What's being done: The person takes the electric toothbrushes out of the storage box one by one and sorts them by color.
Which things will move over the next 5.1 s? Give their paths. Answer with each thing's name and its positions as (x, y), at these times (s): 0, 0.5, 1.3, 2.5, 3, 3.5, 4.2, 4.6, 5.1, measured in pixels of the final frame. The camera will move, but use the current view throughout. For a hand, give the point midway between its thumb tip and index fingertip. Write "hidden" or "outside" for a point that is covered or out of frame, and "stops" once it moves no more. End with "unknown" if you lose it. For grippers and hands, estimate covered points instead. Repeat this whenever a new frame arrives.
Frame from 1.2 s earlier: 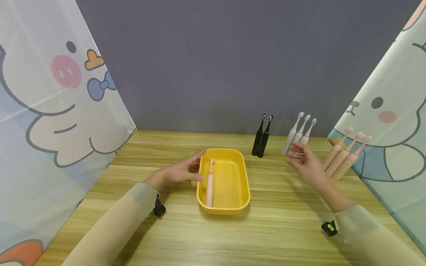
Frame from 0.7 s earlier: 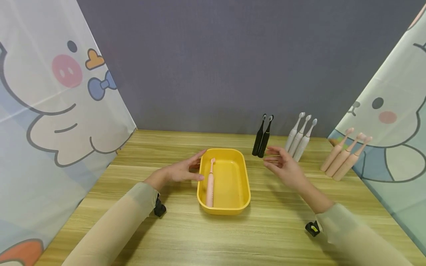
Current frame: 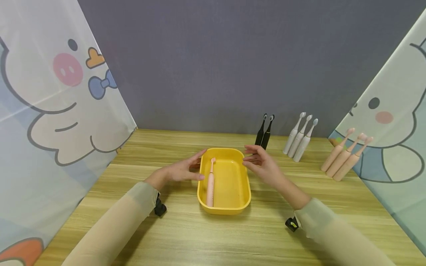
pink electric toothbrush: (211, 185) (211, 185) (211, 185) (214, 185) (215, 185) (216, 184) (217, 178) (218, 171) (220, 166)
right hand: (245, 157) (224, 158) (213, 169) (209, 187) (210, 189) (210, 185) (211, 175) (212, 168) (215, 164)

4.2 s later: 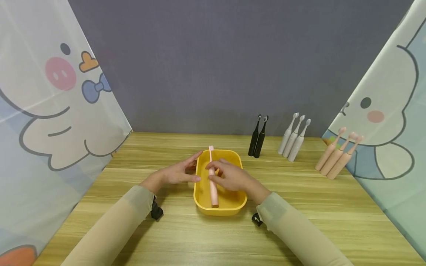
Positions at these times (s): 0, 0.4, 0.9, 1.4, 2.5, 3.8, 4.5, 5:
pink electric toothbrush: (212, 179) (213, 172) (215, 167) (215, 164) (214, 166) (215, 165) (226, 151) (251, 141)
right hand: (206, 176) (208, 169) (210, 165) (210, 165) (210, 168) (212, 169) (225, 155) (251, 144)

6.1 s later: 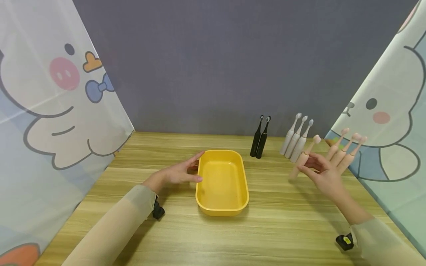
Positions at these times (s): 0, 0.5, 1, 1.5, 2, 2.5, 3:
pink electric toothbrush: (302, 160) (336, 166) (356, 169) (356, 168) stops
right hand: (306, 163) (339, 170) (361, 171) stops

